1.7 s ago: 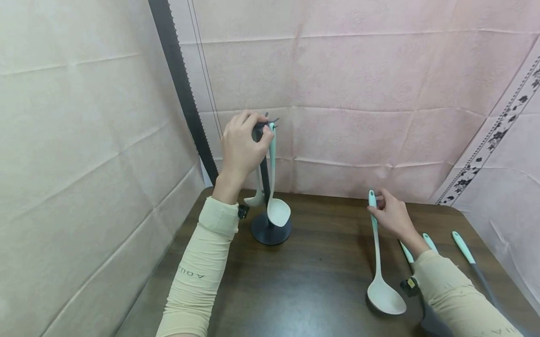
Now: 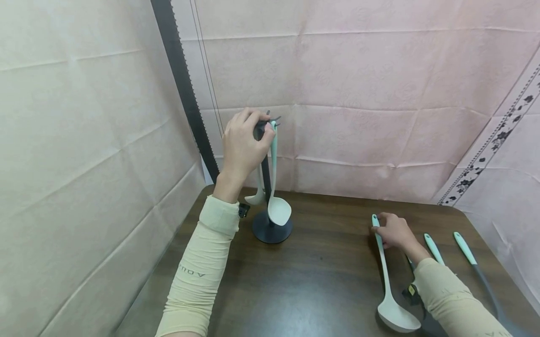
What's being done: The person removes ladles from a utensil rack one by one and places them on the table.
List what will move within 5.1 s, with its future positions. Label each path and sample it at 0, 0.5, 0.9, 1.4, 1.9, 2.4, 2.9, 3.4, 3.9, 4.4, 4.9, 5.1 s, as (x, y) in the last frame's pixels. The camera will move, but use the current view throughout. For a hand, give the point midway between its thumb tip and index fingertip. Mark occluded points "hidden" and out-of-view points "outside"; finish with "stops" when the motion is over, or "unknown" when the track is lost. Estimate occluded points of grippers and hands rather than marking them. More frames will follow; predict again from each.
right hand: (374, 222) (375, 227) (377, 230) (377, 232) (376, 234) (375, 234) (375, 234) (376, 230) (379, 224) (371, 220) (366, 211) (366, 208)

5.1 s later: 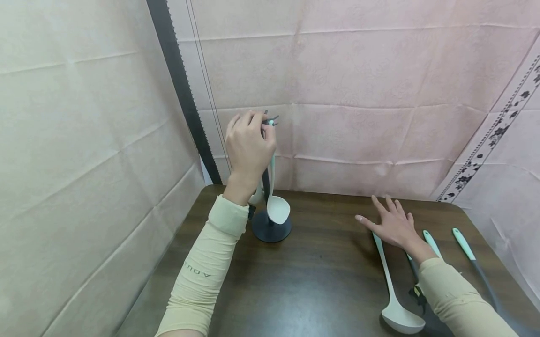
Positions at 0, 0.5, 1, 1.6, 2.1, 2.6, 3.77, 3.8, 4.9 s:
white ladle with mint handle: (259, 192) (255, 181) (257, 173) stops

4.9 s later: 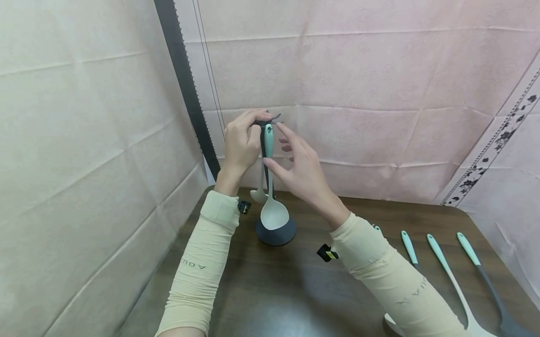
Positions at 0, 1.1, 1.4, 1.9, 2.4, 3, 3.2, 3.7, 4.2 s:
white ladle with mint handle: (270, 182) (268, 184) (269, 189) (277, 190) (285, 194) stops

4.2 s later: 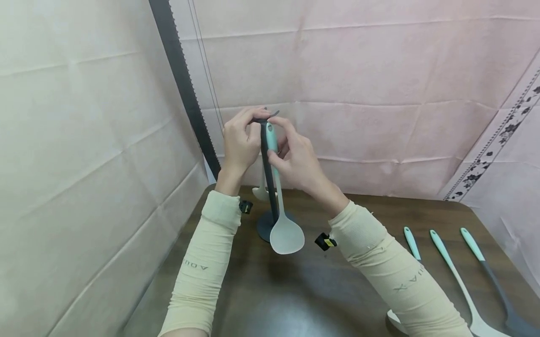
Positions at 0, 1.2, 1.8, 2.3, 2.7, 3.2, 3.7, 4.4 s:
white ladle with mint handle: (279, 193) (290, 193) (302, 191) (308, 192) (313, 194) (316, 195) (320, 198) (325, 204)
dark utensil rack with round base: (269, 180) (268, 182) (268, 181) (268, 181) (269, 182) (262, 183) stops
left hand: (260, 118) (267, 118) (278, 117) (272, 118) (269, 118) (261, 127) (258, 121) (255, 116)
right hand: (268, 138) (285, 138) (298, 138) (302, 140) (307, 143) (312, 143) (318, 145) (325, 150)

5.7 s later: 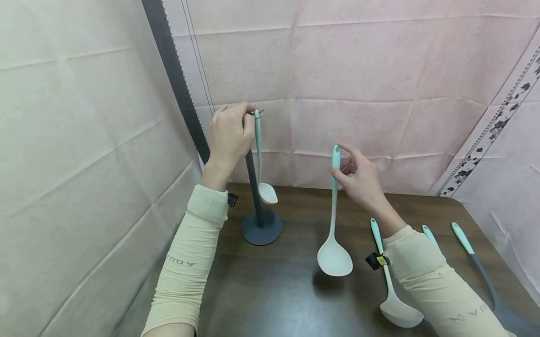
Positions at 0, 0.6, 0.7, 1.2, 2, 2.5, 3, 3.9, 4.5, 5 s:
white ladle with mint handle: (333, 216) (337, 226) (338, 228) (340, 236) (347, 249) (349, 255) (353, 262) (354, 268) stops
right hand: (332, 156) (334, 166) (335, 168) (337, 177) (341, 192) (343, 200) (345, 207) (345, 216) stops

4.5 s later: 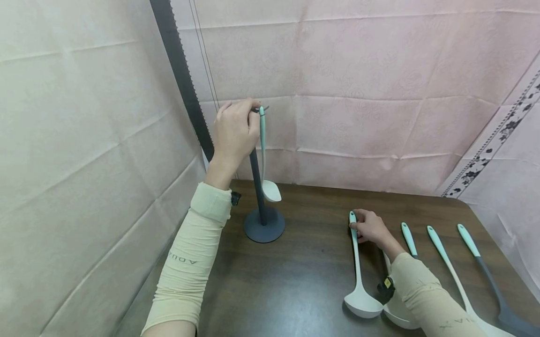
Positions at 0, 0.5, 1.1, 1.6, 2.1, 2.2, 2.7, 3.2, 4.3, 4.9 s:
right hand: (350, 218) (350, 219) (352, 222) (353, 223) (351, 213) (349, 210) (341, 191) (342, 165) (335, 148) (320, 136)

